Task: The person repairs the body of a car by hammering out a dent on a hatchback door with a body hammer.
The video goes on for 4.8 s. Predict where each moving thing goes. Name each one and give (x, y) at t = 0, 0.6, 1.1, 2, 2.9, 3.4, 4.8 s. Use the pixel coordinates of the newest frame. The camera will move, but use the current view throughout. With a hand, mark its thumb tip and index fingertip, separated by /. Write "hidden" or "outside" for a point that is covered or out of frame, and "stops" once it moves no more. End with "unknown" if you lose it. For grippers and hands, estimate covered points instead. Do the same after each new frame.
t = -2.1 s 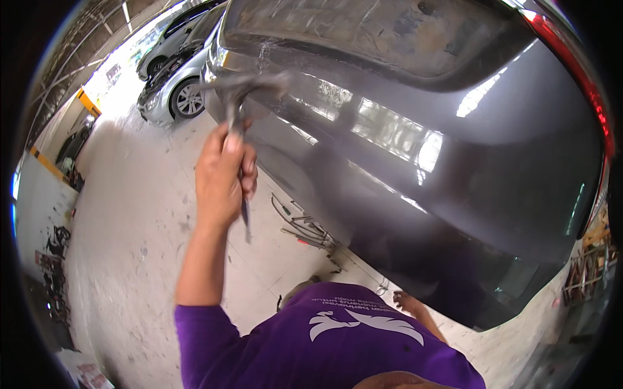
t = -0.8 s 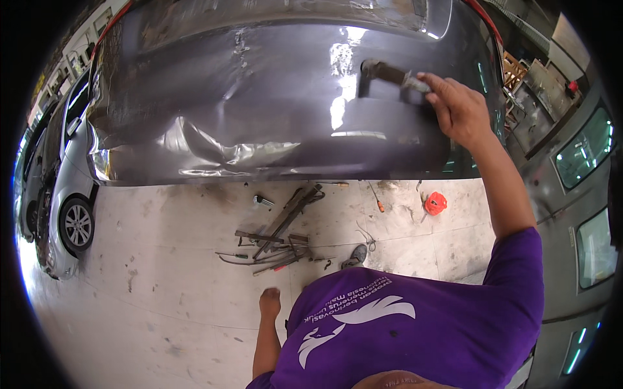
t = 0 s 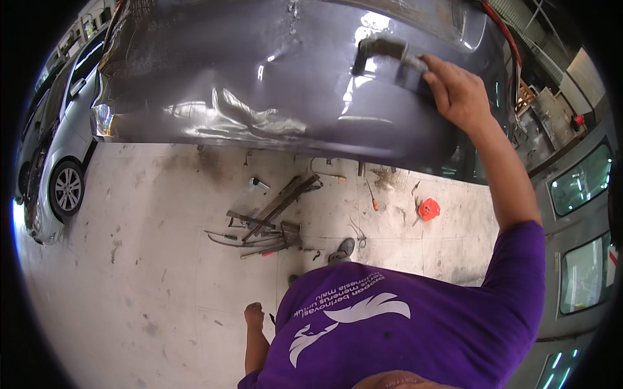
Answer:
metal body hammer: (405, 58) (384, 37) (360, 12) (401, 41) (428, 63) (418, 33) (442, 51)
left hand: (261, 306)/(262, 307) (265, 326)/(264, 330) (264, 316)/(268, 321) (267, 321)/(267, 324) (268, 323)/(266, 323) (260, 318)/(259, 318) (262, 315)/(259, 319)
right hand: (429, 74)/(425, 57) (411, 56)/(407, 39) (388, 43)/(385, 23) (423, 63)/(421, 46) (448, 73)/(449, 58) (444, 46)/(442, 35) (458, 72)/(459, 59)

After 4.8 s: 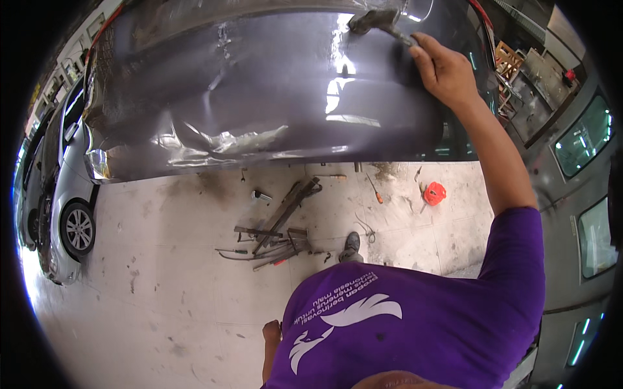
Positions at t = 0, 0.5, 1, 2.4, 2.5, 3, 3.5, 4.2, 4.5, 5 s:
metal body hammer: (391, 30) (382, 76) (369, 84) (337, 80) (327, 66) (302, 66) (281, 47) (333, 64) (340, 63) (319, 187)
left hand: (281, 323)/(279, 327) (279, 327)/(280, 328) (282, 322)/(278, 323) (289, 326)/(289, 329) (288, 326)/(289, 329) (289, 327)/(293, 330) (289, 326)/(293, 328) (284, 325)/(285, 328) (279, 325)/(280, 325) (282, 327)/(285, 332)
right hand: (413, 47)/(413, 33) (407, 79)/(406, 64) (398, 92)/(397, 78) (356, 86)/(354, 72) (353, 80)/(353, 67) (332, 82)/(332, 67) (311, 61)/(315, 47) (362, 71)/(365, 66) (364, 77)/(366, 74) (343, 187)/(352, 175)

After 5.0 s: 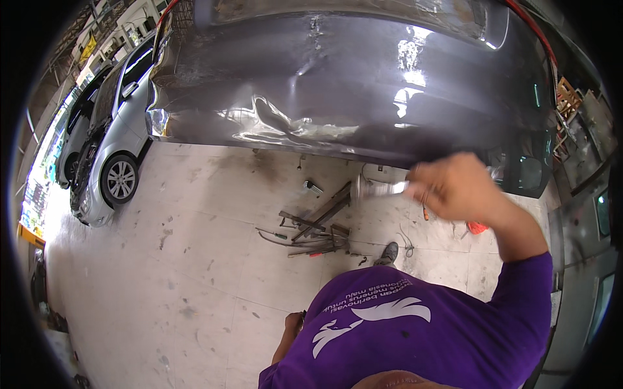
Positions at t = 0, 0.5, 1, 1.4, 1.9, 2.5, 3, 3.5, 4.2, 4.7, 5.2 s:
metal body hammer: (387, 189) hidden hidden hidden hidden hidden hidden (342, 311) (315, 208) (292, 102) (272, 53)
left hand: (302, 315)/(302, 320) (280, 283)/(281, 282) (217, 162)/(203, 152) (258, 116)/(222, 101) (217, 131)/(190, 119) (218, 101)/(197, 73) (249, 96)/(232, 60) (231, 88)/(211, 59) (216, 106)/(203, 73) (213, 109)/(204, 77) (209, 122)/(202, 81)
right hand: (409, 193)/(419, 184) (430, 293)/(436, 296) (416, 292)/(421, 297) (420, 271)/(425, 275) (417, 267)/(421, 275) (366, 304)/(368, 305) (364, 335)/(366, 337) (341, 325)/(342, 325) (305, 231)/(302, 222) (278, 133)/(297, 119) (258, 105)/(278, 76)

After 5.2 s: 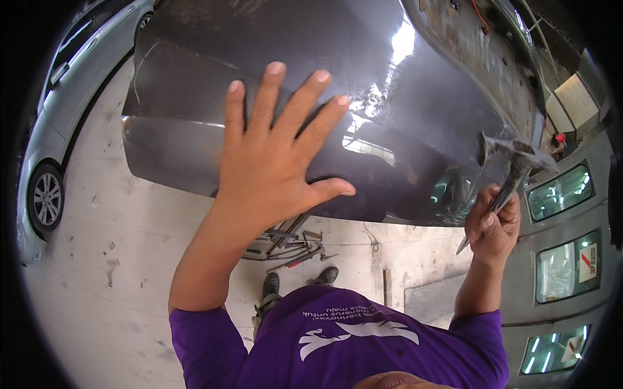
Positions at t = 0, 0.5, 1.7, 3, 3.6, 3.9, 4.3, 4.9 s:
metal body hammer: (512, 177) (460, 205) (465, 202) (403, 175) (387, 151) (434, 183) (425, 174) (409, 131)
left hand: (352, 187)/(339, 101) (333, 190)/(326, 103) (187, 168)/(180, 117) (174, 174)/(153, 123) stops
right hand: (488, 217)/(492, 185) (461, 229)/(454, 196) (456, 236)/(462, 201) (367, 199)/(396, 170) (360, 188)/(382, 160) (390, 213)/(433, 186) (379, 185)/(412, 163) (381, 176)/(412, 149)

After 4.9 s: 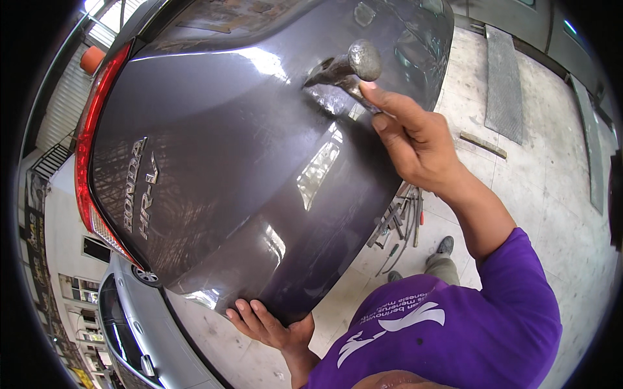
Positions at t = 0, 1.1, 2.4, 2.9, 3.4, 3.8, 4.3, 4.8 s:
metal body hammer: (352, 85) (397, 84) (370, 87) (370, 94) (378, 94) (398, 79) (415, 74) (390, 86)
right hand: (385, 124)/(371, 89) (403, 130)/(391, 95) (395, 124)/(379, 89) (397, 127)/(380, 95) (401, 122)/(386, 96) (401, 114)/(391, 84) (409, 112)/(397, 82) (403, 124)/(391, 90)

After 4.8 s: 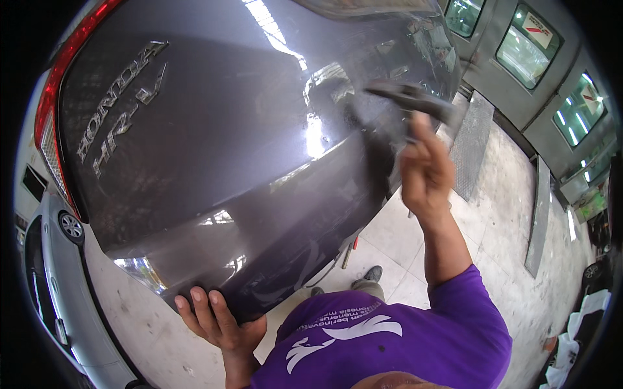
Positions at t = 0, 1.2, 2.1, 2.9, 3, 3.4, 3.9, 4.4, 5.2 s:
metal body hammer: (414, 113) (451, 157) (441, 131) (399, 77) (430, 70) (396, 68) (435, 58) (399, 37) (409, 27)
left hand: (262, 295)/(208, 291) (359, 173)/(325, 64) (381, 197)/(340, 127) (383, 198)/(333, 138) (384, 197)/(335, 137) (380, 196)/(337, 136) (352, 194)/(352, 157) (347, 196)/(342, 164) (346, 195)/(342, 161)
right hand: (410, 148)/(415, 117) (457, 175)/(434, 155) (445, 148)/(428, 128) (416, 80)/(402, 63) (425, 76)/(420, 62) (413, 71)/(398, 54) (425, 59)/(413, 50) (411, 53)/(406, 50) (408, 44)/(407, 44)

